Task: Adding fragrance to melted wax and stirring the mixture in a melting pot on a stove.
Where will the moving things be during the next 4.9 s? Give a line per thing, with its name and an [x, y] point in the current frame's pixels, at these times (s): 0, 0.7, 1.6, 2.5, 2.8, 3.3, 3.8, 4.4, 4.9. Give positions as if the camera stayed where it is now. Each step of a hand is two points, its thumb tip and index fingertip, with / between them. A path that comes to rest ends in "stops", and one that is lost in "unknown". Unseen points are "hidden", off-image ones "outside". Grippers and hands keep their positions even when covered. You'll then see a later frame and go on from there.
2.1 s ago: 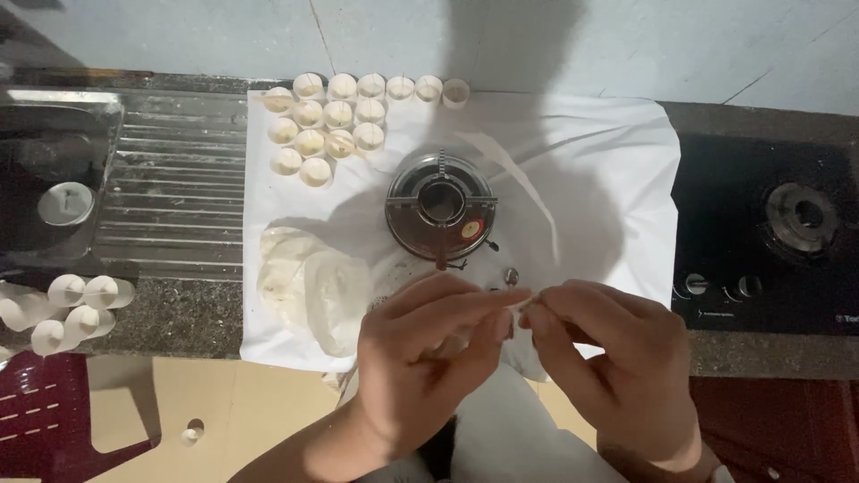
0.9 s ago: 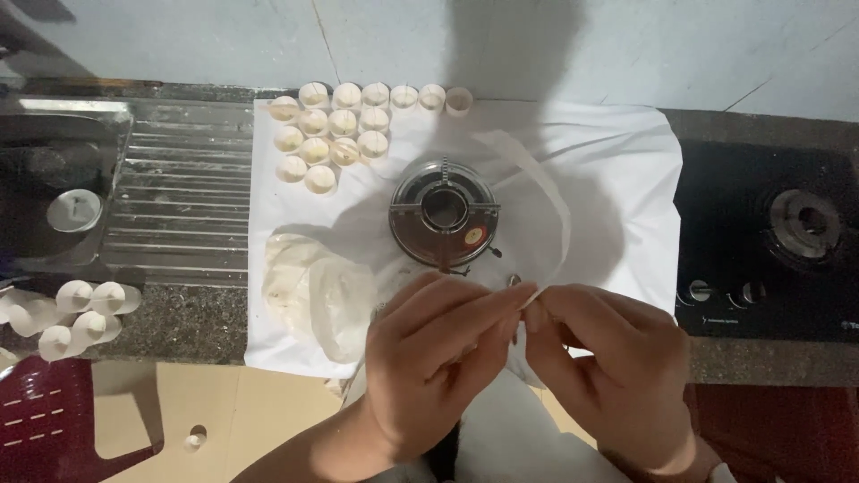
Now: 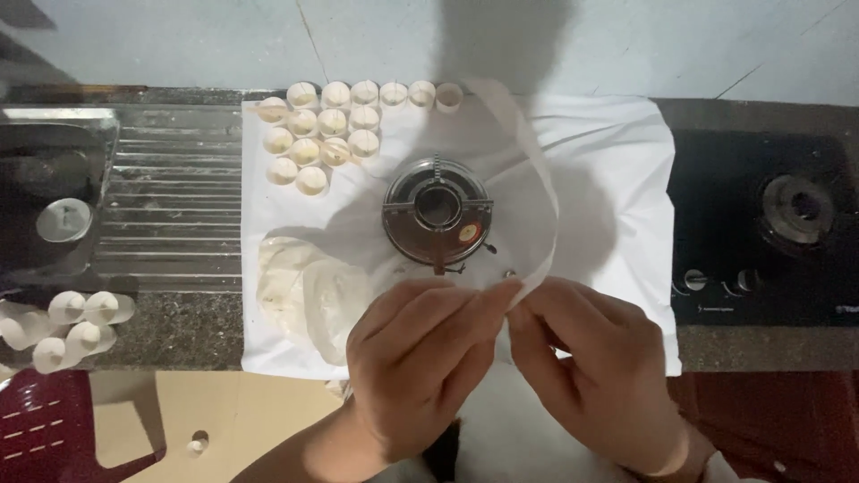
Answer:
white paper backing strip: [544, 174] [580, 179] [573, 172] [521, 180] [497, 201] [475, 243] [465, 295] [478, 247] [456, 234]
left hand: [479, 308]/[509, 289] [507, 312]/[533, 286] [517, 312]/[518, 304] [496, 290]/[515, 285] [497, 293]/[511, 290] [494, 292]/[506, 289] [503, 303]/[494, 284] [498, 293]/[502, 285] [488, 279]/[499, 269]
right hand: [522, 309]/[540, 343] [538, 312]/[543, 332] [552, 309]/[568, 339] [529, 304]/[548, 330] [526, 309]/[532, 322] [523, 304]/[524, 303] [526, 300]/[521, 299] [524, 290]/[543, 317] [515, 287]/[511, 307]

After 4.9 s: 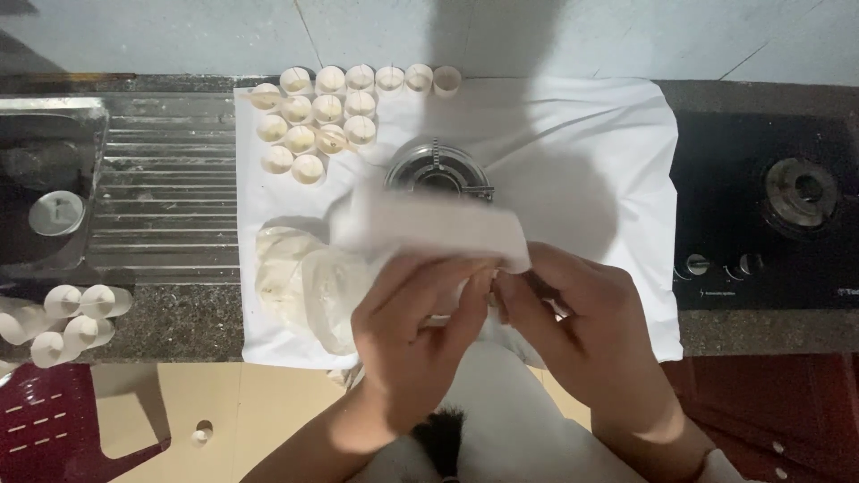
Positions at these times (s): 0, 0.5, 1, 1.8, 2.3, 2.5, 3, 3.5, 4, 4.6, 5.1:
white paper backing strip: [443, 224] [459, 195] [486, 342] [431, 213] [228, 338] [237, 328] [240, 288] [222, 284] stops
left hand: [479, 269]/[491, 259] [474, 273]/[482, 263] [497, 292]/[496, 273] [414, 263]/[419, 259] [232, 347]/[235, 347] [245, 335]/[247, 338] [263, 317]/[264, 320] [299, 341]/[303, 321] [421, 368]/[420, 365] [430, 357]/[432, 355] [433, 355]/[433, 356]
right hand: [508, 277]/[504, 297] [498, 291]/[515, 279] [500, 278]/[520, 266] [538, 269]/[529, 256] [531, 303]/[526, 294] [504, 331]/[499, 329] [466, 346]/[460, 338] [442, 365]/[442, 353] [426, 374]/[427, 364] [442, 354]/[440, 353] [451, 350]/[440, 356]

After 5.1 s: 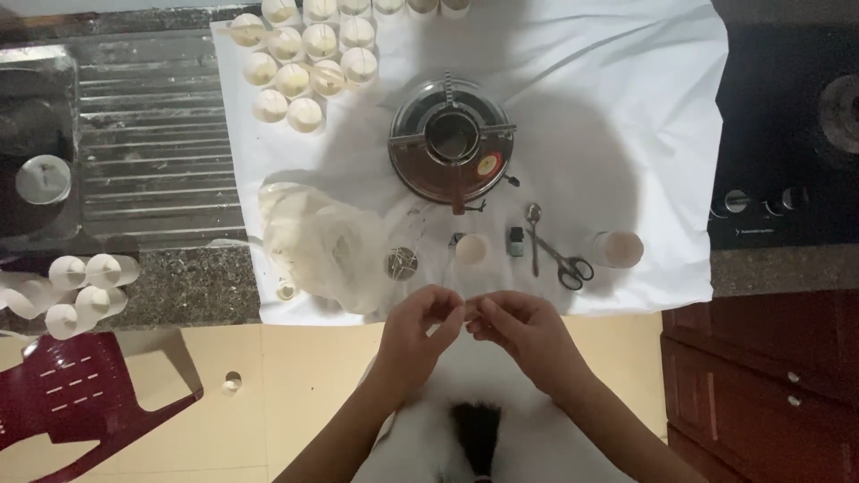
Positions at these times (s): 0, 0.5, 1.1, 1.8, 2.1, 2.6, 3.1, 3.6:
small white paper cup: [470, 250] [470, 250] [488, 264] [486, 267] [476, 261] [470, 268] [469, 278] [476, 266]
candle wick with metal tab: [466, 307] [489, 311] [524, 303] [489, 267] hidden hidden hidden [475, 265]
left hand: [462, 310]/[462, 310] [463, 284]/[460, 276] [491, 280]/[473, 245] [493, 295]/[481, 237] [472, 288]/[473, 227] [462, 291]/[467, 231] [469, 302]/[474, 245] [470, 282]/[471, 247]
right hand: [481, 304]/[469, 310] [505, 309]/[495, 315] [532, 304]/[524, 307] [499, 267]/[503, 262] [474, 261]/[481, 251] [464, 268]/[485, 258] [469, 275]/[485, 267] [555, 274]/[561, 270]

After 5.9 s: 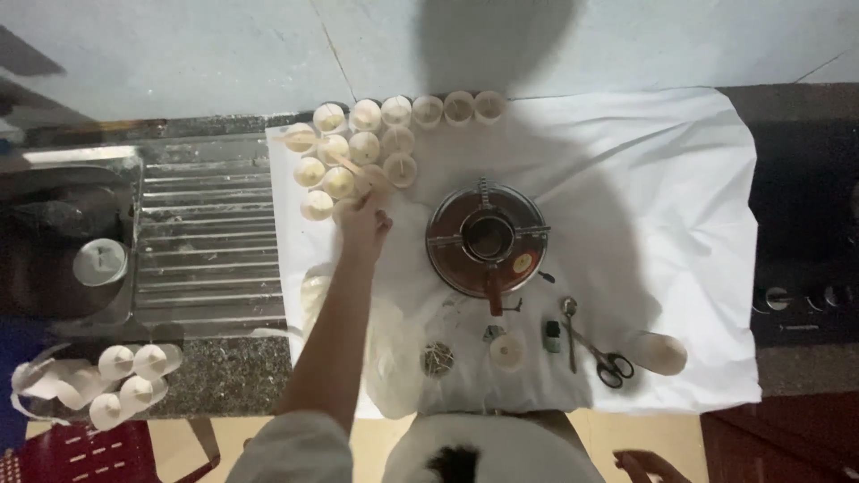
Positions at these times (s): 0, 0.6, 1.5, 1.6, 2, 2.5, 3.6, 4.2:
flat wooden wick-holder stick: [362, 174] [543, 411] [528, 356] [528, 355] [529, 354] [528, 354] [542, 339] [527, 350]
left hand: [379, 196]/[371, 196] [516, 424]/[508, 418] [505, 366]/[503, 363] [503, 365]/[502, 362] [502, 363]/[502, 359] [504, 365]/[504, 361] [523, 353]/[509, 338] [516, 358]/[503, 359]
right hand: [620, 457]/[616, 451] [567, 392]/[567, 378] [551, 345]/[547, 347] [550, 343]/[547, 348] [549, 343]/[545, 346] [549, 345]/[545, 346] [568, 342]/[562, 347] [556, 351]/[549, 354]

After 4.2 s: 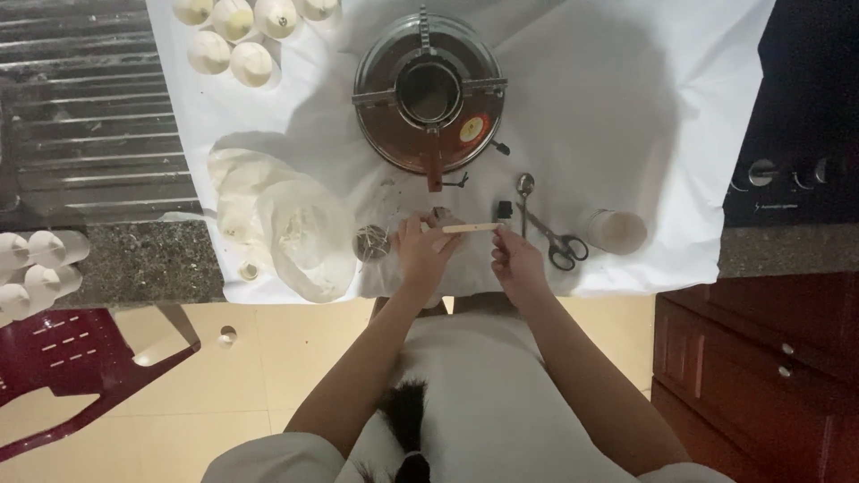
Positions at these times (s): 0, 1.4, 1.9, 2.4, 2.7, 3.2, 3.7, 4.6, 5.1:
flat wooden wick-holder stick: [470, 228] [455, 232] stops
small steel melting pot with wooden handle: [428, 91] [428, 91] [428, 91] [427, 92] [428, 92] [456, 74] [472, 190] [456, 210] [451, 215]
left hand: [461, 239]/[448, 240] [450, 278]/[424, 233] [437, 280]/[410, 235] [399, 313]/[381, 274] [377, 315]/[370, 284] [356, 314]/[367, 305] [321, 352]/[330, 346] [325, 358]/[335, 354] [326, 358]/[334, 351]
right hand: [502, 229]/[494, 233] [482, 226]/[484, 226] [493, 227]/[508, 220] [460, 186]/[465, 182] [475, 146]/[468, 157] [516, 132]/[511, 142] [554, 249]/[544, 227] [525, 233]/[528, 225] [521, 243]/[521, 230]

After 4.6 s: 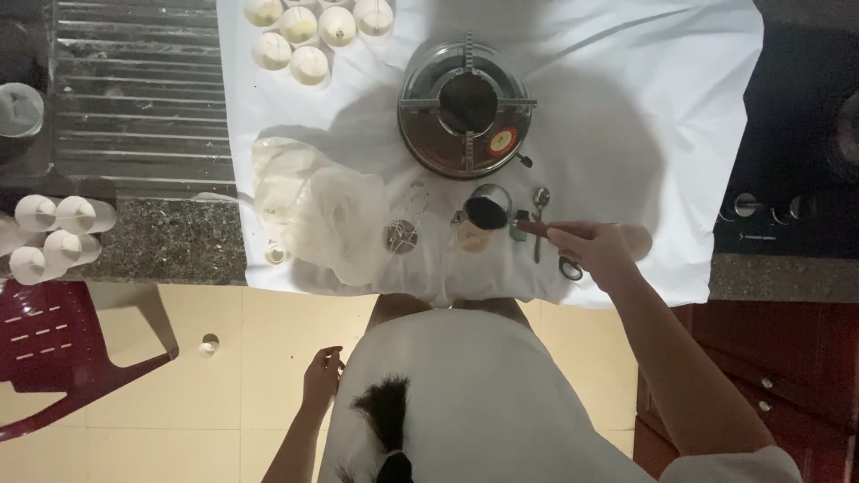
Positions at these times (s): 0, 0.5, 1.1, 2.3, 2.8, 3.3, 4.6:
small steel melting pot with wooden handle: [487, 208] [484, 211] [478, 217] [475, 224] [480, 214] [515, 157] [454, 135]
left hand: [335, 353]/[343, 351] [336, 353]/[343, 349] [336, 354]/[343, 350] [334, 353]/[342, 350] [333, 351]/[342, 348] [332, 347]/[340, 344] [477, 193]/[483, 213]
right hand: [550, 232]/[550, 227] [547, 238]/[545, 229] [543, 242]/[540, 232] [541, 248]/[544, 234] [547, 241]/[546, 231] [585, 198]/[594, 215] [481, 207]/[485, 193]

